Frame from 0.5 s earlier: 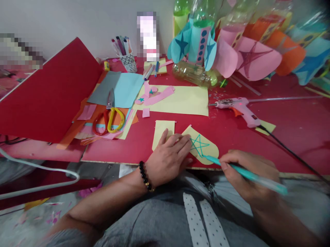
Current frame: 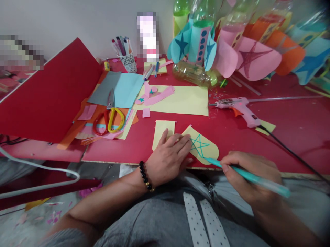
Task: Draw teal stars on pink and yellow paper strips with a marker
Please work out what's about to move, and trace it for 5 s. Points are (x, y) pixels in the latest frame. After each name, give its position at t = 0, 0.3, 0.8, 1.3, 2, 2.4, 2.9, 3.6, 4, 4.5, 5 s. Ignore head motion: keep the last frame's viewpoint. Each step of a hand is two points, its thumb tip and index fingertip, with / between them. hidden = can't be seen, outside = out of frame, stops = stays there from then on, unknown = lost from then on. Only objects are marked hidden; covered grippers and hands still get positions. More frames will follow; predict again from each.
teal marker: (246, 176) (246, 176) (248, 159) (232, 155) (231, 158) (231, 158) (231, 159) (229, 156) stops
yellow paper piece with teal star: (200, 145) (200, 145) (201, 148) (200, 150) (199, 150) (200, 151) (199, 151) (199, 151) (200, 152) stops
right hand: (224, 165)/(225, 169) (225, 167)/(227, 172) (230, 153)/(229, 150) (218, 151)/(218, 148) (216, 153)/(216, 150) (217, 154)/(216, 152) stops

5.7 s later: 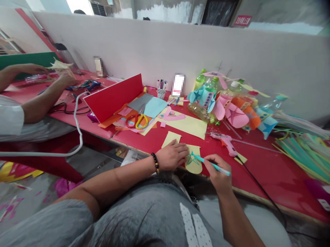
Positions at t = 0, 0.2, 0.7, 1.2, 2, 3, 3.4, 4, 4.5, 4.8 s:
teal marker: (210, 164) (211, 164) (213, 161) (208, 165) (221, 161) (216, 165) stops
left hand: (187, 160)/(191, 155) (187, 161)/(191, 154) (185, 159)/(189, 153) (184, 168)/(188, 160) (193, 180)/(202, 174) (187, 166)/(187, 168) stops
right hand: (205, 160)/(205, 162) (205, 159)/(205, 160) (207, 158)/(205, 155) (201, 161)/(201, 161) (216, 156)/(215, 153) (208, 160)/(208, 159) (208, 160)/(208, 161) (207, 160)/(207, 162) stops

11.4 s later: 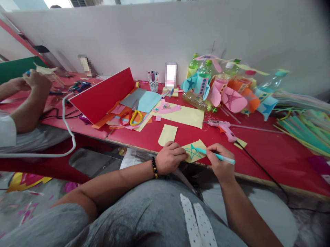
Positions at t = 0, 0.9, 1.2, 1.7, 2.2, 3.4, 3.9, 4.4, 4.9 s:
yellow paper piece with teal star: (195, 151) (195, 151) (195, 151) (195, 151) (195, 151) (196, 151) (198, 157) stops
left hand: (185, 158)/(188, 158) (185, 158)/(188, 158) (184, 158)/(188, 158) (184, 158)/(188, 158) (183, 158)/(188, 158) (187, 157)/(191, 149) (187, 158)/(189, 156) (187, 158)/(192, 152) (187, 158)/(193, 152)

